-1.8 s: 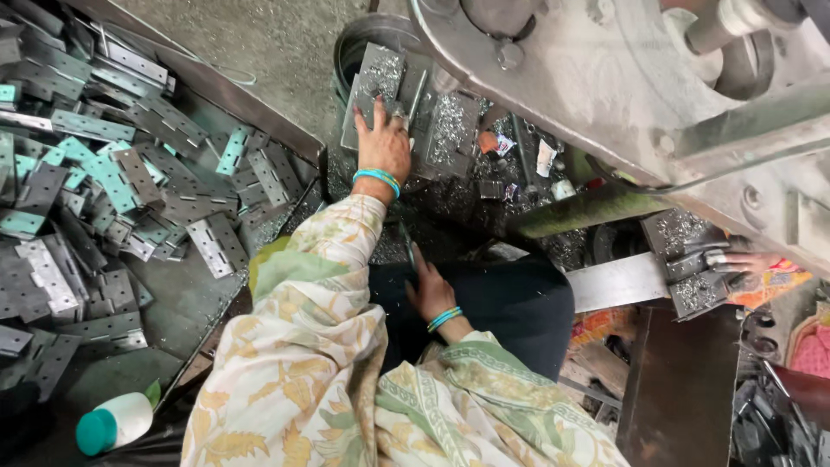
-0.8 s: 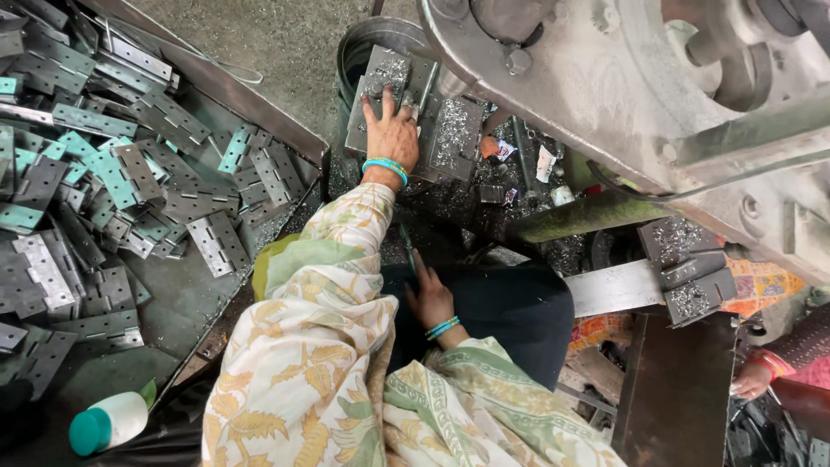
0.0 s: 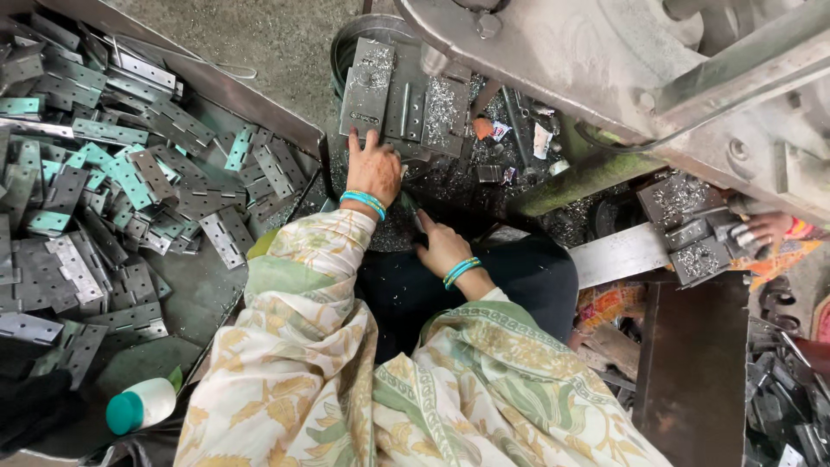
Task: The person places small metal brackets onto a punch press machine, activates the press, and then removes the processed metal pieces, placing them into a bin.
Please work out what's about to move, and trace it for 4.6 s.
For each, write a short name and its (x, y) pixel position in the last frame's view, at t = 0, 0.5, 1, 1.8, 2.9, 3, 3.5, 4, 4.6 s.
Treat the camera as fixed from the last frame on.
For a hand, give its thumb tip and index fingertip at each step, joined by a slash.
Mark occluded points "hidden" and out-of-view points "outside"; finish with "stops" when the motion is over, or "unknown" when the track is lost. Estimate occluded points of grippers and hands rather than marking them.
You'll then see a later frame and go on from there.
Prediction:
dark metal press lever: (415, 215) (416, 217) (419, 219) (419, 219) (415, 225) (411, 235) (409, 235) (407, 230) (411, 218)
steel hinge: (406, 113) (410, 130) (403, 143) (400, 119) (404, 95) (406, 96) (406, 85) (405, 80) (402, 79)
steel hinge: (279, 167) (279, 167) (279, 167) (279, 167) (279, 167) (279, 167) (279, 167) (279, 167) (260, 168)
left hand: (404, 168)/(393, 154) (397, 170)/(393, 147) (398, 157)/(395, 145) (402, 149)/(392, 132) (398, 129)/(396, 120) (397, 128)/(395, 116) (397, 114)/(396, 106) (402, 119)/(395, 113) (305, 137)/(295, 118)
right hand: (419, 248)/(421, 208) (419, 250)/(424, 207) (433, 210)/(444, 180) (418, 168)/(407, 136) (417, 254)/(424, 216) (408, 265)/(419, 228) (410, 270)/(415, 227) (412, 265)/(414, 224) (410, 242)/(414, 207)

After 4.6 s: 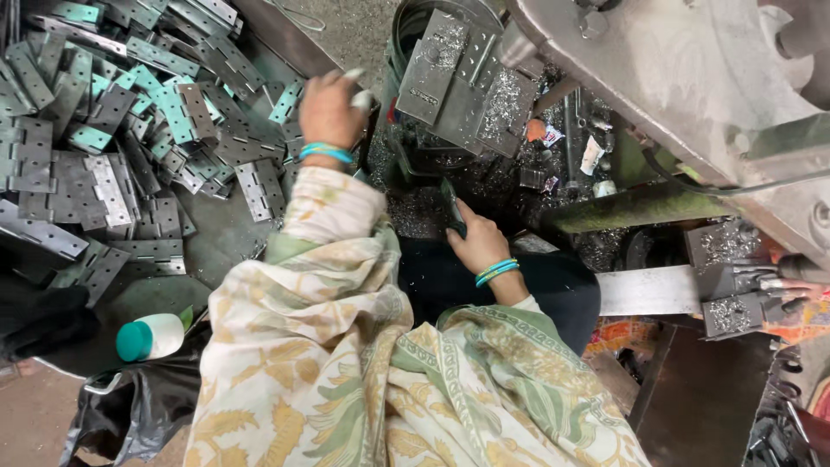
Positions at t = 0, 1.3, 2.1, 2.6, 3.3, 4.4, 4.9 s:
dark metal press lever: (453, 208) (449, 204) (442, 223) (437, 223) (448, 215) (448, 207) (452, 207)
steel hinge: (311, 123) (468, 82) (469, 89) (466, 78) (476, 70) (461, 110) (461, 120)
left hand: (364, 101)/(358, 78) (466, 150)/(461, 118) (448, 125)/(447, 110) (452, 109)/(450, 100) (457, 102)/(460, 83) (440, 148)/(442, 130) (446, 127)/(449, 110)
right hand: (449, 232)/(459, 197) (445, 233)/(455, 193) (433, 262)/(450, 220) (427, 258)/(444, 218) (443, 250)/(455, 209) (445, 236)/(457, 196) (446, 234)/(457, 200)

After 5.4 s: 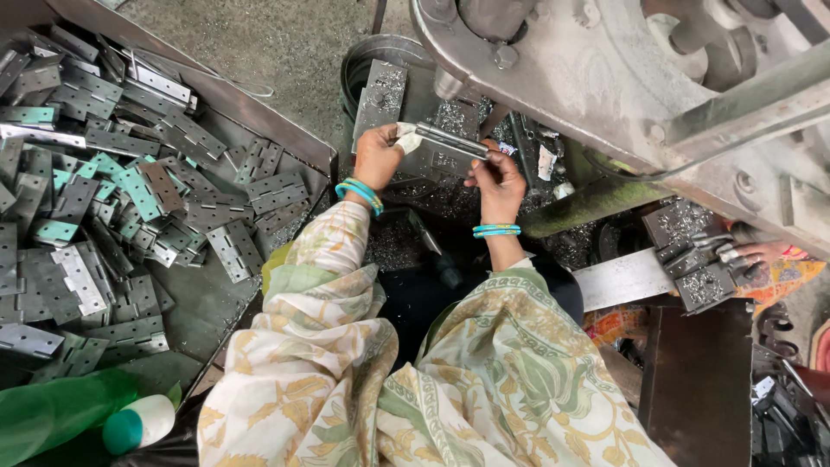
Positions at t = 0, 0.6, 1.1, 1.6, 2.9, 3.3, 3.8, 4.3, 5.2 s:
steel hinge: (447, 140) (413, 130) (412, 127) (417, 114) (420, 92) (420, 92) (420, 92) hidden hidden
steel hinge: (276, 192) (276, 192) (276, 192) (276, 192) (276, 192) (276, 192) (269, 162) (422, 97) (416, 119)
left hand: (418, 145)/(416, 131) (408, 157)/(405, 140) (410, 153)/(404, 139) (412, 147)/(412, 137) (384, 139)/(382, 125) (268, 193)/(266, 177) (273, 188)/(280, 163) (416, 144)/(409, 121) (413, 161)/(405, 150)
right hand: (476, 161)/(480, 151) (425, 246)/(433, 211) (420, 278)/(428, 236) (419, 284)/(426, 238) (421, 266)/(424, 229) (416, 258)/(420, 221) (419, 256)/(424, 217) (420, 257)/(425, 218) (418, 280)/(425, 240)

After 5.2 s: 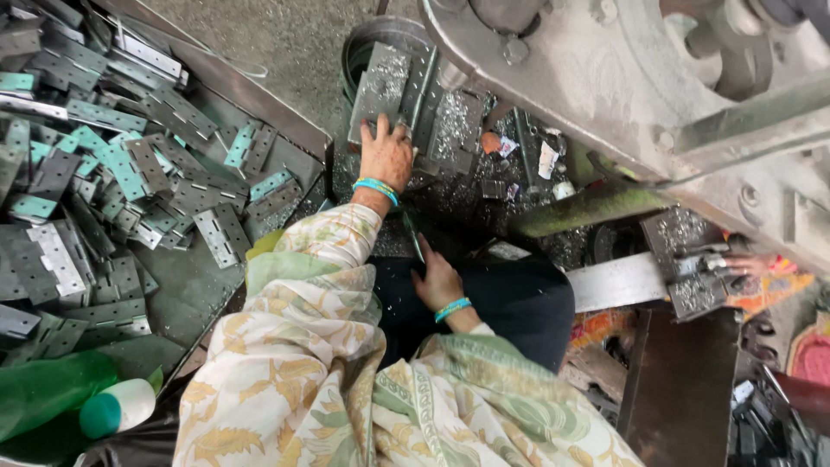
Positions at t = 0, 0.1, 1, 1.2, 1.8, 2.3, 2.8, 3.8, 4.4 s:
dark metal press lever: (415, 240) (415, 235) (417, 228) (408, 240) (408, 246) (408, 242) (412, 231) (412, 223) (420, 226)
steel hinge: (416, 106) (415, 101) (414, 92) (415, 89) (416, 90) (423, 79) (412, 104) (407, 143) (444, 155)
left hand: (410, 149)/(402, 137) (406, 149)/(403, 137) (406, 136)/(406, 125) (406, 134)/(406, 121) (408, 126)/(408, 112) (418, 121)/(411, 104) (410, 153)/(400, 138) (394, 176)/(393, 154) (417, 152)/(417, 140)
right hand: (411, 274)/(420, 233) (414, 270)/(423, 227) (419, 257)/(425, 218) (405, 275)/(417, 235) (406, 280)/(416, 238) (405, 277)/(414, 236) (412, 261)/(417, 218) (412, 256)/(419, 216) (453, 177)/(467, 153)

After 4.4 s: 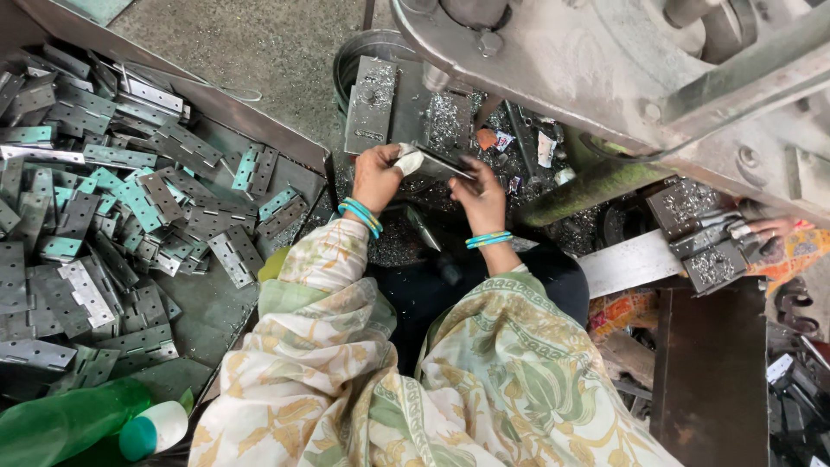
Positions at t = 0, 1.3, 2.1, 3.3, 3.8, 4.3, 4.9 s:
dark metal press lever: (424, 231) (416, 246) (418, 241) (411, 247) (407, 234) (410, 231) (417, 229)
steel hinge: (438, 160) (407, 125) (407, 111) (404, 92) (404, 92) (404, 92) hidden
steel hinge: (237, 256) (237, 256) (237, 256) (237, 256) (213, 251) (220, 196) (413, 125)
left hand: (414, 161)/(413, 149) (405, 156)/(399, 145) (400, 143)/(396, 136) (381, 139)/(380, 121) (236, 261)/(203, 253) (240, 210)/(204, 188) (406, 179)/(411, 160)
right hand: (452, 180)/(463, 156) (416, 277)/(424, 236) (421, 276)/(425, 232) (410, 275)/(413, 234) (410, 262)/(413, 224) (413, 262)/(418, 224) (418, 263)/(422, 224)

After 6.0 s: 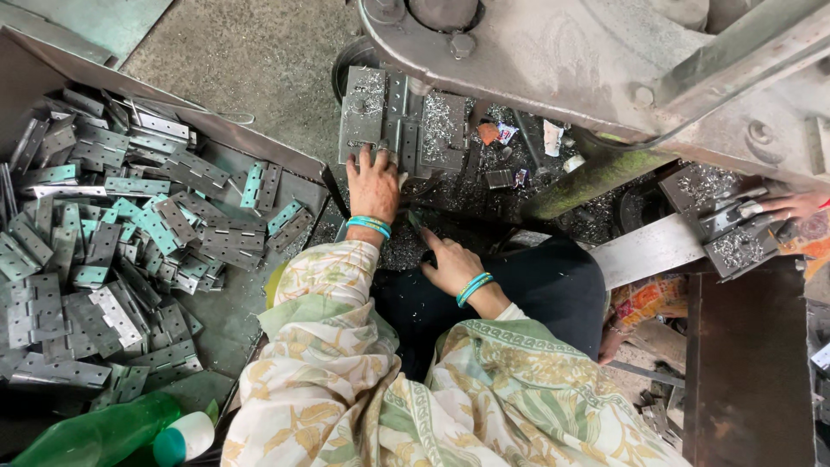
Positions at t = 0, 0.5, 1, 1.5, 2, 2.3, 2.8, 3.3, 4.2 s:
dark metal press lever: (420, 233) (420, 246) (420, 234) (419, 230) (421, 241) (418, 251) (415, 247) (420, 240) (419, 235)
steel hinge: (401, 143) (394, 126) (399, 122) (398, 113) (398, 110) (397, 104) (398, 103) (397, 100) (399, 152)
left hand: (399, 176)/(392, 155) (398, 165)/(393, 156) (398, 165)/(394, 161) (395, 159)/(394, 149) (395, 146)/(394, 135) (393, 142)/(392, 131) (397, 142)/(395, 124) (397, 136)/(392, 128) (395, 191)/(391, 183)
right hand: (425, 267)/(425, 226) (425, 280)/(426, 239) (430, 271)/(432, 228) (430, 266)/(431, 227) (429, 274)/(431, 232) (422, 287)/(424, 247) (423, 280)/(422, 241) (428, 276)/(426, 236) (426, 266)/(426, 224)

